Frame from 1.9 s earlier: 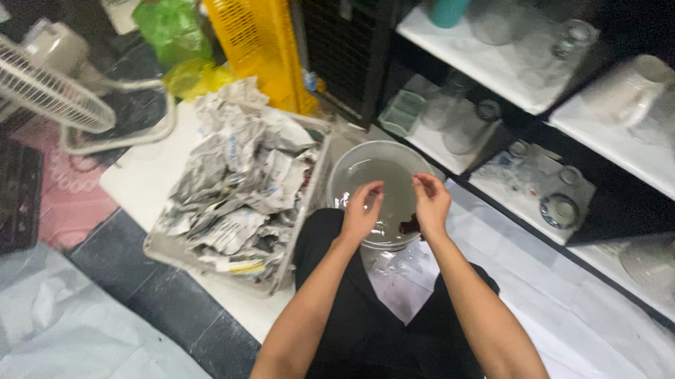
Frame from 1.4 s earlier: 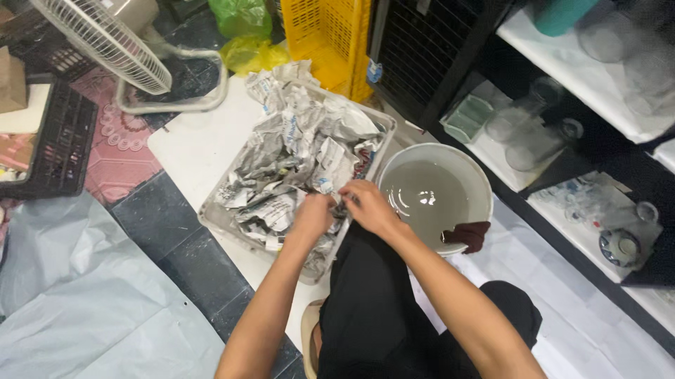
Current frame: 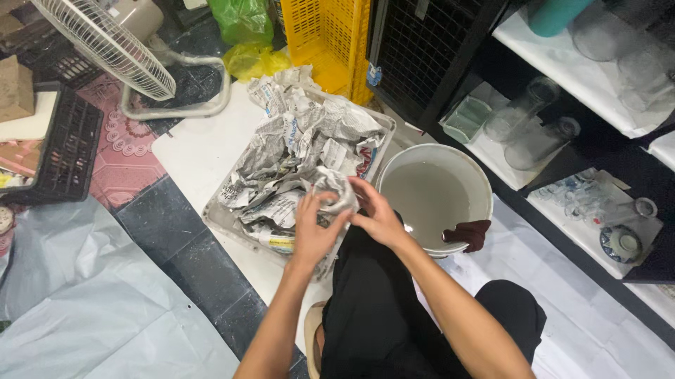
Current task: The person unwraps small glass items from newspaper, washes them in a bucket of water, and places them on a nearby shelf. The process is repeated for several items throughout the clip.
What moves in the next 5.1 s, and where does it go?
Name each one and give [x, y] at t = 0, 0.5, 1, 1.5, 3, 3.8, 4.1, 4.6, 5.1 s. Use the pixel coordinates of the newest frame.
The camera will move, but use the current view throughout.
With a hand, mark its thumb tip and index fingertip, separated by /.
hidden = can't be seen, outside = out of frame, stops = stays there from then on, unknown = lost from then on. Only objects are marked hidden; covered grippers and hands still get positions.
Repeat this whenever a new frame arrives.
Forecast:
crumpled newspaper wrapper: [332, 193] [431, 242] [455, 270] [467, 274] [473, 273] [464, 267] stops
left hand: [348, 213]/[332, 195] [448, 268]/[435, 230] [470, 295]/[457, 252] [467, 301]/[464, 258] [463, 286]/[459, 254] [461, 286]/[458, 253] [460, 285]/[457, 254] [461, 284]/[454, 251] [465, 283]/[454, 248]
right hand: [350, 220]/[349, 180] [435, 271]/[448, 233] [452, 298]/[467, 262] [473, 282]/[486, 263] [470, 286]/[470, 275] [453, 275]/[458, 272] [456, 274]/[457, 272] [452, 265]/[456, 270] [470, 267]/[474, 266]

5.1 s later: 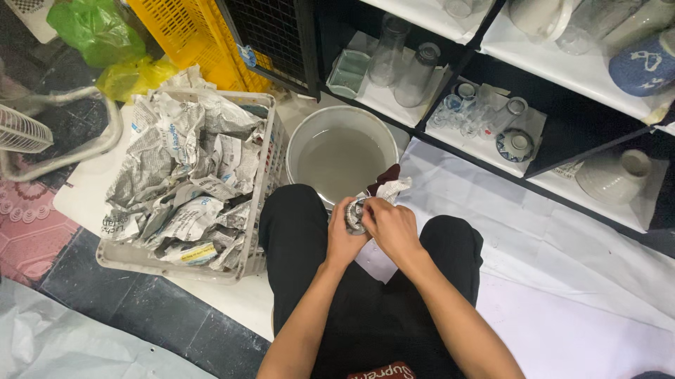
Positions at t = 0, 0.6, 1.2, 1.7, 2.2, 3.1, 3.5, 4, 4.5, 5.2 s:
crumpled newspaper wrapper: [365, 210] [365, 208] [366, 209] [363, 209] [364, 204] [356, 212] [358, 204] [366, 209] [365, 219] [335, 201]
left hand: [373, 227]/[353, 199] [371, 226]/[353, 199] [374, 230]/[356, 200] [374, 229]/[352, 198] [373, 229]/[350, 197] [373, 227]/[355, 202] [376, 227]/[354, 198] [375, 226]/[347, 195] [378, 233]/[355, 200] [335, 219]/[326, 201]
right hand: [364, 211]/[368, 209] [362, 215]/[366, 215] [367, 212]/[370, 217] [367, 213]/[372, 208] [374, 204]/[379, 198] [355, 185]/[352, 188] [379, 197]/[366, 193] [379, 226]/[372, 216] [373, 216]/[375, 206] [382, 184]/[381, 195]

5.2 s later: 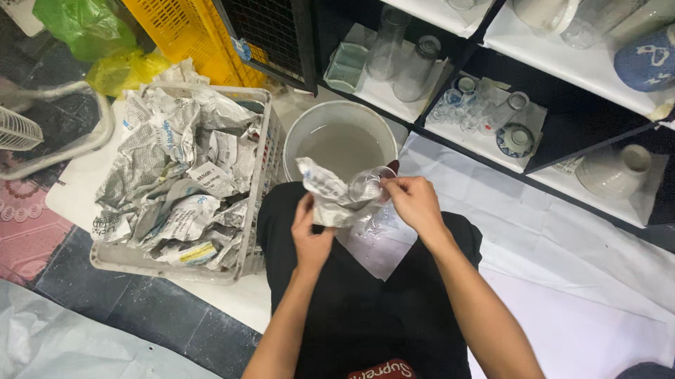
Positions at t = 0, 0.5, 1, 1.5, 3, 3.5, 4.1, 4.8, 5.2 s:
small clear glass: [370, 185] [359, 183] [329, 184] [324, 176] [343, 174] [347, 186] [344, 172] [335, 190] [342, 182]
crumpled newspaper wrapper: [335, 198] [219, 189] [200, 217] [202, 213] stops
left hand: [335, 217]/[327, 199] [235, 212]/[229, 206] [232, 234]/[221, 230] [224, 217]/[204, 218] [360, 199]/[354, 208] [359, 200]/[354, 209] [354, 193]/[348, 196] [319, 174]/[329, 176] [333, 174]/[340, 171]
right hand: [384, 182]/[383, 193] [369, 180]/[367, 187] [345, 179]/[331, 165] [338, 171]/[328, 163] [331, 184]/[352, 161] [339, 191]/[342, 190] [342, 165]/[345, 176] [334, 191]/[333, 183] [341, 172]/[353, 182]

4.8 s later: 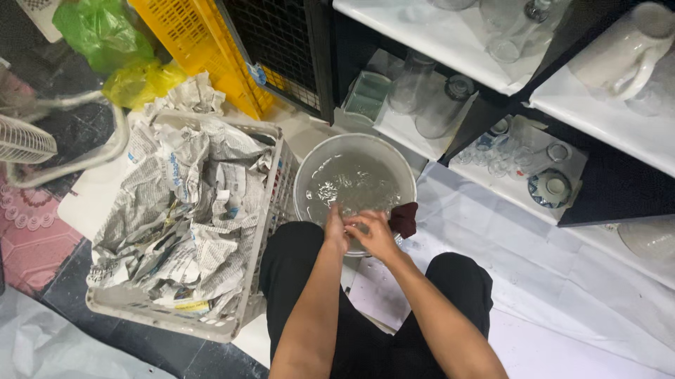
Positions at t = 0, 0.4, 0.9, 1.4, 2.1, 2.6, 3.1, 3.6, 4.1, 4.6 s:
small clear glass: [350, 223] [358, 216] [358, 217] [357, 216] [358, 215] [358, 214] [363, 217] [368, 217] [365, 212] [360, 202]
left hand: [333, 203]/[344, 204] [349, 205]/[357, 201] [344, 200]/[362, 208] [345, 201]/[353, 200] [344, 202]/[358, 206] [347, 206]/[352, 202] [356, 205]/[362, 207] [358, 202]/[371, 206] [351, 204]/[363, 200] [337, 197]/[358, 192]
right hand: [350, 229]/[349, 220] [358, 209]/[370, 219] [366, 207]/[366, 211] [358, 214]/[363, 213] [361, 214]/[365, 215] [369, 206]/[369, 206] [373, 202]/[371, 210] [369, 206]/[377, 206] [361, 216]/[374, 201] [354, 212]/[363, 193]

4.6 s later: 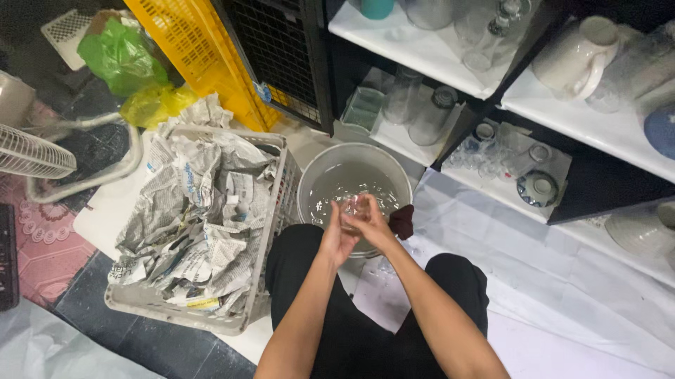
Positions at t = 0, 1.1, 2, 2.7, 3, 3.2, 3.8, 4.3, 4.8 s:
small clear glass: [354, 207] [360, 220] [364, 211] [352, 223] [355, 216] [352, 224] stops
left hand: [332, 203]/[352, 199] [350, 213]/[362, 207] [360, 232]/[355, 243] [360, 238]/[354, 247] [360, 239]/[354, 250] [359, 237]/[353, 248] [357, 233]/[348, 226] [344, 202]/[353, 209] [342, 211]/[354, 208]
right hand: [349, 217]/[356, 199] [365, 198]/[366, 204] [349, 217]/[366, 206] [344, 229]/[351, 224] [339, 222]/[346, 225] [342, 222]/[346, 223] [348, 215]/[350, 215] [354, 228]/[351, 219] [353, 221]/[354, 219]

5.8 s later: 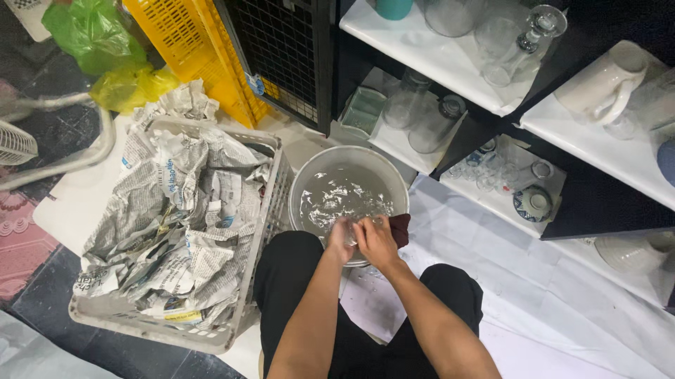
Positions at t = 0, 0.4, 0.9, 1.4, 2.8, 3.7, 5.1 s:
small clear glass: [353, 228] [355, 221] [348, 213] [360, 202] [358, 212] [364, 208] [395, 137]
left hand: [343, 216]/[355, 217] [340, 209]/[341, 213] [357, 203]/[341, 203] [374, 206]/[360, 195] [368, 224]/[353, 196] [359, 215]/[353, 218] [363, 241]/[360, 246]
right hand: [355, 226]/[360, 225] [353, 223]/[362, 210] [362, 219]/[368, 208] [366, 221]/[366, 219] [363, 234]/[362, 196] [363, 200]/[358, 211] [380, 145]/[410, 132]

